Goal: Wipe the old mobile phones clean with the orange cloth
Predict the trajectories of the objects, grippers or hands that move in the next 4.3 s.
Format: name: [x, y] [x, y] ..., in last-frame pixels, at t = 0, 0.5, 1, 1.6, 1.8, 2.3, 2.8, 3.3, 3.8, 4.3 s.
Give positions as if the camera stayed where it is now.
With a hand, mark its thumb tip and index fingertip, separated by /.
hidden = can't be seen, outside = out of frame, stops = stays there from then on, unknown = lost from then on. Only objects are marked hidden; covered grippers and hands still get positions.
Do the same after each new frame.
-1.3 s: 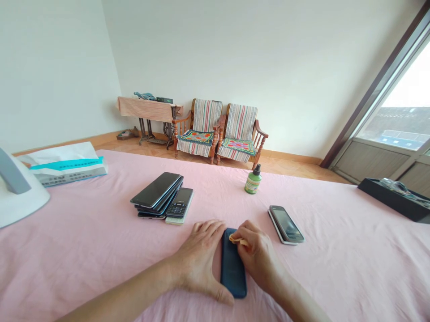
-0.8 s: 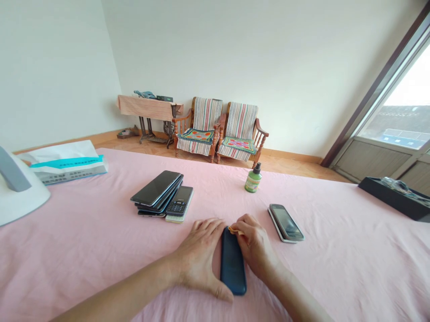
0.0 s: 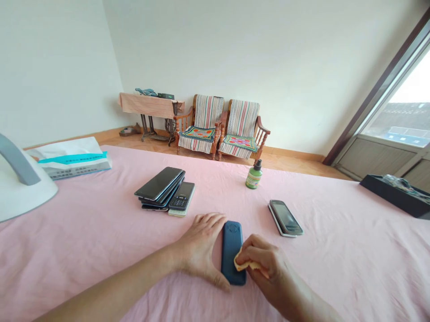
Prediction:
orange cloth: [246, 264] [243, 269] [241, 291] [250, 250] [244, 226] [263, 257] [275, 243] [270, 242] [269, 240] [251, 228]
blue keypad phone: [233, 253] [234, 252] [233, 251] [234, 252] [234, 252] [234, 251] [237, 251] [229, 236] [222, 229] [239, 248]
left hand: [230, 291]/[234, 221] [230, 292]/[234, 222] [232, 292]/[233, 221] [229, 288]/[231, 221] [229, 288]/[230, 221] [227, 289]/[229, 217] [240, 299]/[250, 249] [215, 254]/[232, 233] [220, 231]/[216, 236] [240, 253]/[233, 251]
right hand: [252, 268]/[235, 273] [255, 274]/[234, 280] [255, 292]/[238, 307] [259, 257]/[246, 255] [253, 233]/[243, 232] [269, 265]/[255, 263] [275, 248]/[267, 244] [272, 250]/[262, 244] [271, 249]/[261, 242] [255, 233]/[247, 230]

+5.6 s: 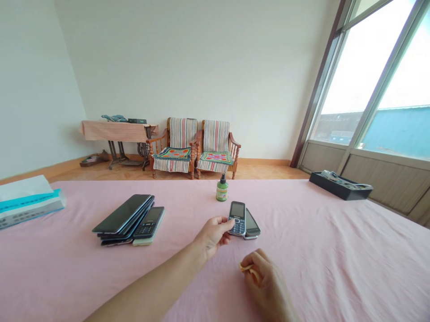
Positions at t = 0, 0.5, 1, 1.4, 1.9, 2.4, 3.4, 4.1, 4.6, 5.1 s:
orange cloth: [250, 270] [252, 269] [278, 250] [266, 242] [262, 239] [279, 239] [218, 251] [218, 250] [221, 249] [209, 250]
blue keypad phone: [237, 218] [242, 219] [247, 219] stops
black keypad phone: [149, 222] [149, 222] [149, 222] [149, 222] [149, 222] [149, 222] [153, 223] [176, 244] [199, 275] [199, 275]
right hand: [252, 277]/[242, 273] [254, 276]/[245, 272] [270, 245]/[266, 239] [259, 240]/[253, 233] [259, 240]/[252, 236] [272, 236]/[269, 228] [218, 256]/[208, 248] [222, 254]/[212, 248] [218, 249]/[214, 252] [210, 252]/[205, 256]

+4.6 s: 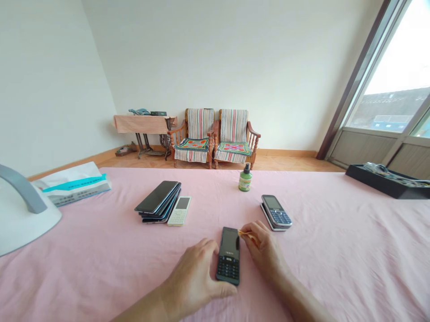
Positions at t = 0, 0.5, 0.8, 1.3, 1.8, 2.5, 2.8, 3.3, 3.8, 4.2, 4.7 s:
orange cloth: [248, 235] [237, 235] [236, 239] [234, 233] [229, 237] [234, 237] [233, 250] [240, 258] [233, 262] [233, 262] [227, 264]
left hand: [232, 291]/[222, 258] [226, 296]/[227, 222] [225, 298]/[231, 230] [226, 295]/[230, 233] [227, 295]/[229, 235] [227, 298]/[230, 233] stops
right hand: [245, 235]/[241, 238] [237, 237]/[233, 240] [237, 240]/[230, 245] [238, 237]/[228, 239] [237, 242]/[225, 242] [240, 242]/[229, 243] [239, 250]/[226, 250] [244, 260]/[232, 266] [244, 262]/[229, 270] [246, 263]/[230, 270] [241, 262]/[226, 271]

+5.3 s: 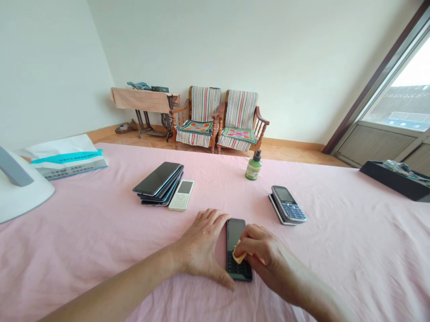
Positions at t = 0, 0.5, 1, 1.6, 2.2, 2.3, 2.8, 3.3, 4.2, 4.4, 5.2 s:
orange cloth: [239, 257] [252, 258] [238, 248] [235, 246] [226, 247] [238, 247] [236, 248] [226, 247] [227, 251] [239, 251] [248, 253]
black keypad phone: [238, 250] [238, 247] [233, 234] stops
left hand: [234, 290]/[236, 224] [236, 289]/[235, 222] [231, 266]/[230, 211] stops
right hand: [249, 253]/[235, 265] [260, 259]/[244, 268] [250, 249]/[233, 254] [246, 247]/[230, 253] [240, 247]/[226, 255] [246, 249]/[231, 254] [245, 248]/[230, 255] [240, 249]/[225, 257] [241, 251]/[227, 260] [247, 252]/[231, 257] [256, 256]/[237, 262]

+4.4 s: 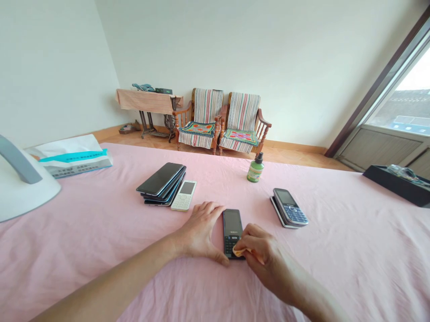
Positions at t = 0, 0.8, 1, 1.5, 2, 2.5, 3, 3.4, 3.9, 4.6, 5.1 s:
orange cloth: [240, 252] [249, 255] [235, 255] [230, 254] [231, 256] [235, 258] [263, 245] [246, 256] [243, 256] [238, 222] [239, 227]
left hand: [230, 266]/[231, 211] [230, 267]/[230, 211] [231, 267]/[230, 211] [231, 265]/[230, 210] [231, 265]/[230, 211] [231, 260]/[230, 211] [232, 265]/[230, 212] [232, 274]/[235, 213] [229, 274]/[238, 211] stops
right hand: [248, 254]/[232, 259] [257, 258]/[239, 264] [251, 257]/[233, 263] [246, 257]/[230, 263] [246, 258]/[230, 265] [246, 260]/[233, 268] [269, 251]/[258, 251] [253, 262]/[239, 264] [252, 263]/[238, 263] [244, 226]/[237, 228] [249, 232]/[235, 232]

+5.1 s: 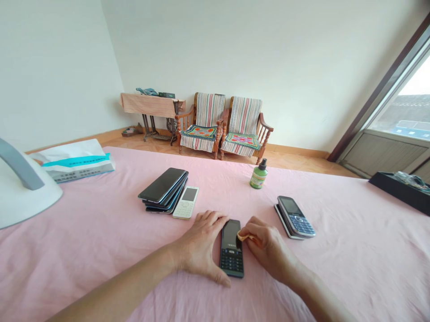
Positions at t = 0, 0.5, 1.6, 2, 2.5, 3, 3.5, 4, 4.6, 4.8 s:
orange cloth: [244, 237] [247, 249] [250, 251] [249, 250] [239, 224] [238, 229] [239, 227] [239, 222] [227, 221] [235, 221]
left hand: [233, 292]/[236, 222] [229, 294]/[235, 221] [229, 290]/[231, 217] [229, 290]/[233, 220] [231, 291]/[230, 222] [234, 288]/[231, 224] [229, 273]/[234, 259] stops
right hand: [254, 242]/[240, 243] [254, 251]/[242, 253] [255, 253]/[243, 255] [252, 251]/[243, 255] [247, 227]/[237, 230] [245, 230]/[234, 233] [247, 230]/[236, 231] [243, 224]/[233, 226] stops

